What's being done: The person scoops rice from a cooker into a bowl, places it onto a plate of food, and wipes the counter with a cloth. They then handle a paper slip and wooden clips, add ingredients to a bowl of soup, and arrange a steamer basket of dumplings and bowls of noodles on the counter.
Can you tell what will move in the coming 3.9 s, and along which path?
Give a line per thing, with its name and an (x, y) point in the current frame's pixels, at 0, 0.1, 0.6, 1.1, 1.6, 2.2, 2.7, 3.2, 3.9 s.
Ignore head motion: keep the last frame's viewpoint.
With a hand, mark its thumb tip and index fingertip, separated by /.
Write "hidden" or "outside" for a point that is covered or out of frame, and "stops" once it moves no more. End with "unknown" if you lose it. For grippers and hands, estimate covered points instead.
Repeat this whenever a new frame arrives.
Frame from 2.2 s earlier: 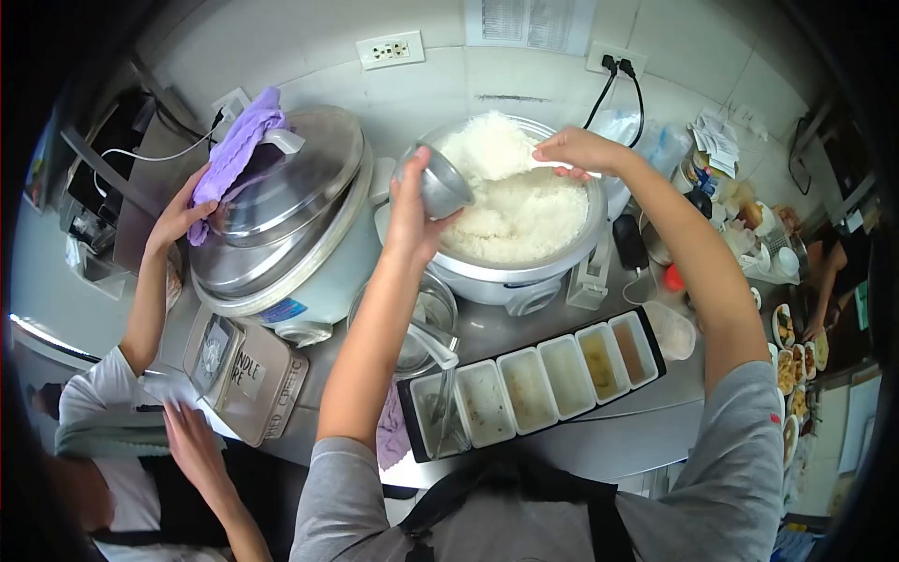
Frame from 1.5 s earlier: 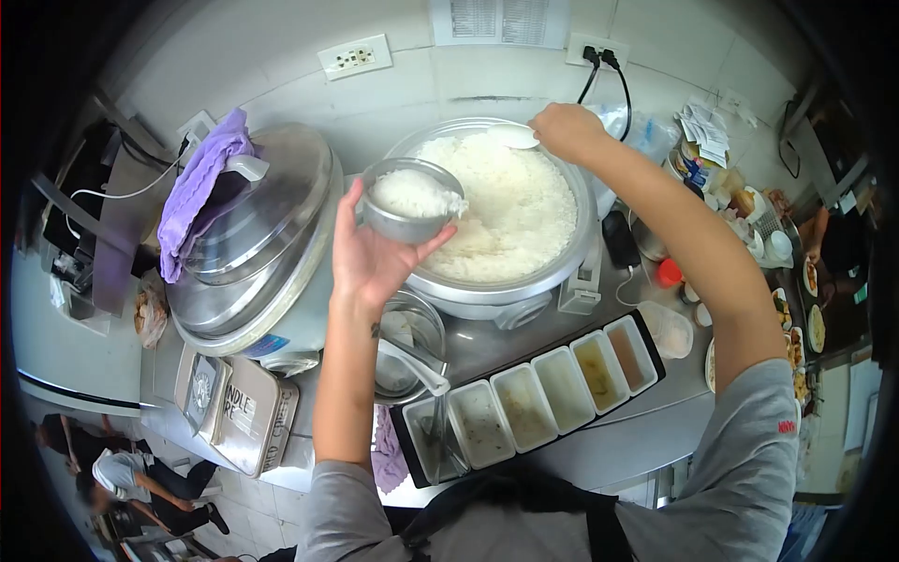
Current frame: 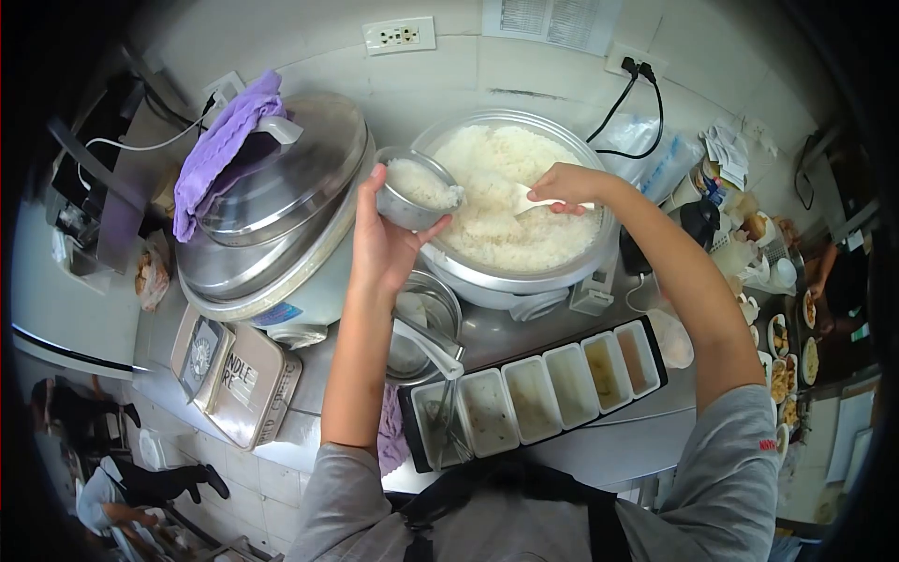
small metal bowl: (414, 190) (424, 181) (494, 135) (422, 129) (487, 169) (486, 157) (488, 189) (530, 198) (517, 209)
white rice paddle: (525, 200) (535, 190) (510, 127) (503, 190) (526, 149) (544, 153) (536, 181) (594, 194) (655, 230)
left hand: (377, 169)/(414, 167) (392, 156)/(424, 155) (481, 107)/(477, 119) (389, 97)/(423, 111) (467, 126)/(491, 138) (462, 136)/(481, 135) (470, 143)/(493, 152) (530, 165)/(533, 164) (505, 203)/(530, 190)
right hand: (535, 197)/(546, 209) (543, 182)/(550, 196) (543, 188)/(535, 142) (554, 228)/(532, 201) (547, 190)/(541, 155) (537, 212)/(550, 172) (572, 226)/(558, 190) (597, 238)/(592, 198) (640, 275)/(640, 259)

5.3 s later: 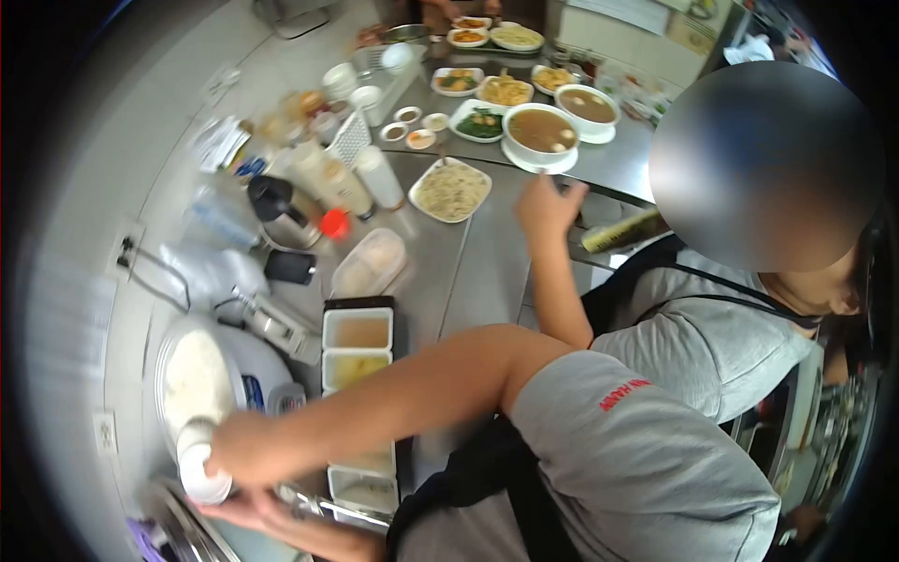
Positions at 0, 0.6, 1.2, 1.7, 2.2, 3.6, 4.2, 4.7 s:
small metal bowl: (205, 475) (270, 451) (284, 419) (282, 402) (286, 419) (307, 518) (469, 316) (467, 304)
white rice paddle: (202, 471) (286, 394) (276, 392) (246, 386) (275, 428) hidden hidden hidden
left hand: (187, 488)/(194, 459) (256, 478)/(269, 421) (229, 470)/(250, 404) (223, 454)/(244, 387) (243, 475)/(257, 416) (263, 534)/(270, 492) (124, 443)/(114, 435) (108, 458)/(98, 445)
right hand: (239, 471)/(222, 475) (331, 389)/(296, 401) (315, 382)/(289, 402) (308, 387)/(268, 402) (328, 428)/(280, 455) (344, 552)/(250, 538) (486, 357)/(468, 288) (518, 322)/(533, 278)

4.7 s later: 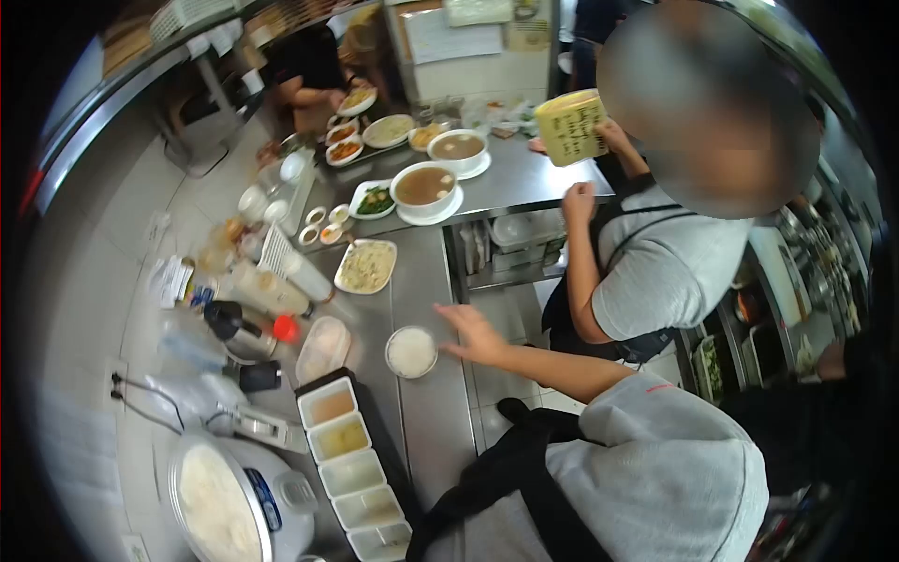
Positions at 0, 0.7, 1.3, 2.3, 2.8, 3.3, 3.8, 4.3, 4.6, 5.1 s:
purple towel: hidden (178, 548) (176, 539) (197, 556) (196, 560) (200, 517) stops
left hand: outside/(133, 561) (165, 513)/(155, 500) (173, 511)/(160, 496) (172, 510)/(159, 496) (164, 526)/(153, 514) (188, 468)/(146, 424) (656, 341)/(660, 332) (620, 276)/(620, 277) (645, 218)/(643, 218) (655, 177)/(644, 167)
right hand: (449, 345)/(443, 304) (534, 380)/(535, 374) (503, 370)/(502, 371) (517, 374)/(518, 378) (555, 419)/(550, 413) (586, 417)/(593, 424) (636, 377)/(634, 380) (723, 240)/(718, 244) (735, 219)/(729, 224) (742, 195)/(734, 198)

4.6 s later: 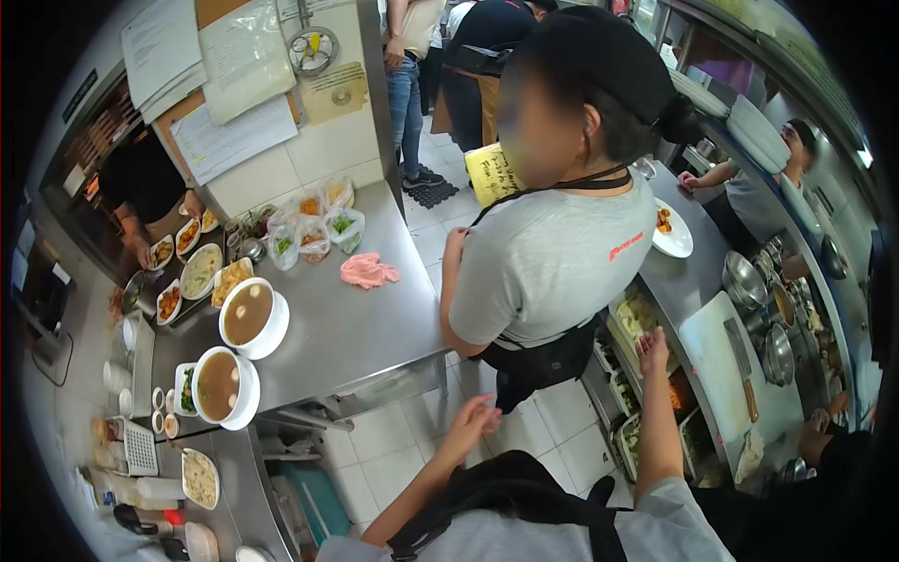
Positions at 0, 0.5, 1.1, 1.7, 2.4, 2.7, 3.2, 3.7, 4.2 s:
white plate of glazed orange meat: (669, 228) (669, 228) (655, 225) (415, 321) (343, 329) (335, 325) (346, 319) (339, 315) (337, 312)
pink cloth: (368, 271) (368, 271) (368, 271) (368, 271) (368, 271) (371, 291) (376, 330) (384, 374) (305, 437)
left hand: (488, 409)/(490, 396) (523, 302)/(507, 282) (518, 326)/(508, 315) (429, 371)/(406, 370) (352, 373)/(344, 369) (345, 367)/(346, 364) (354, 363)/(369, 363) (358, 354)/(370, 370) (268, 528)/(239, 539)
right hand: (660, 326)/(651, 329) (674, 264)/(662, 266) (665, 256)/(656, 252) (466, 356)/(460, 358) (367, 284)/(361, 279) (356, 277)/(357, 268) (380, 266)/(371, 272) (371, 350)/(363, 373) (289, 447)/(285, 442)

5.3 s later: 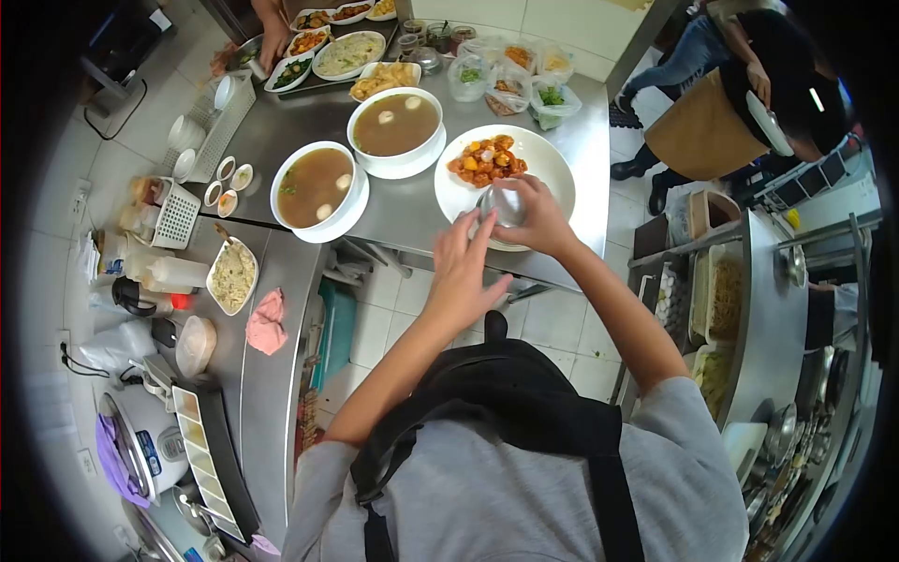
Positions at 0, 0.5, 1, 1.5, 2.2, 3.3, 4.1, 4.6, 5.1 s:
small metal bowl: (503, 207) (508, 197) (482, 204) (419, 295) hidden hidden hidden hidden hidden
white soup bowl with saucer: (317, 190) (317, 190) (317, 190) (317, 190) (317, 190) (316, 189) (302, 173) (284, 155) (276, 139)
left hand: (507, 282)/(492, 212) (516, 224)/(521, 210) (488, 228)/(472, 208) (394, 307)/(401, 299) (202, 534)/(199, 540) (316, 244)/(298, 240) (305, 217)/(298, 221) (285, 195)/(277, 200) (277, 175)/(268, 182)
right hand: (499, 233)/(503, 186) (527, 201)/(517, 194) (531, 193)/(533, 182) (441, 273)/(451, 263) (258, 394)/(254, 377) (448, 82)/(446, 83) (428, 111)/(425, 114) (434, 117)/(431, 119) (439, 125)/(436, 126)

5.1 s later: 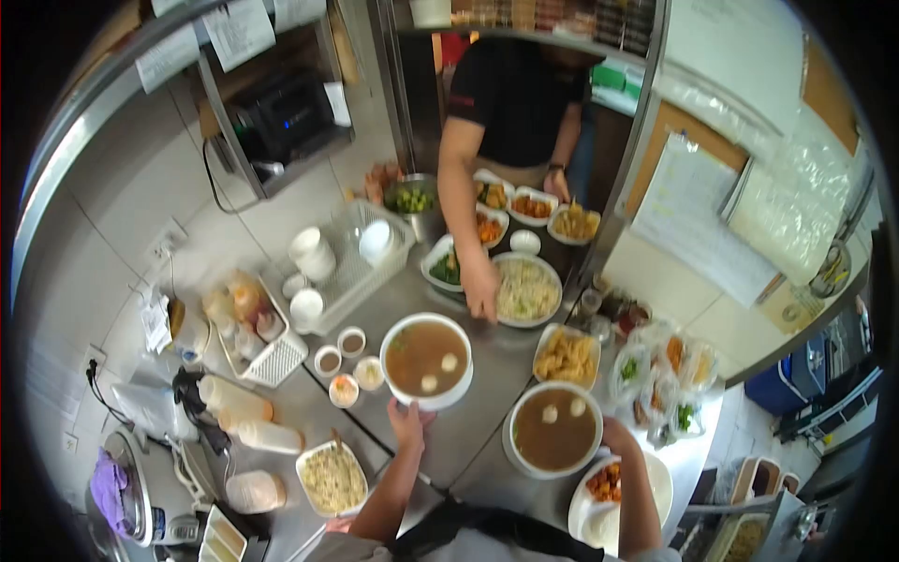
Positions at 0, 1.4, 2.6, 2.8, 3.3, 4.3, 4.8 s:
white soup bowl with saucer: (555, 429) (520, 433) (501, 408) stops
left hand: (414, 400)/(398, 394) (466, 438)/(461, 423) (451, 416)/(441, 410) (453, 415)/(451, 409) (446, 453)/(439, 439) (438, 529)/(431, 511) (436, 532)/(431, 517)
right hand: (590, 429)/(584, 422) (571, 416)/(562, 406) (554, 389)/(541, 381) (553, 389)/(541, 381) (658, 375)/(661, 375) (673, 349)/(673, 346) (717, 366)/(712, 356)

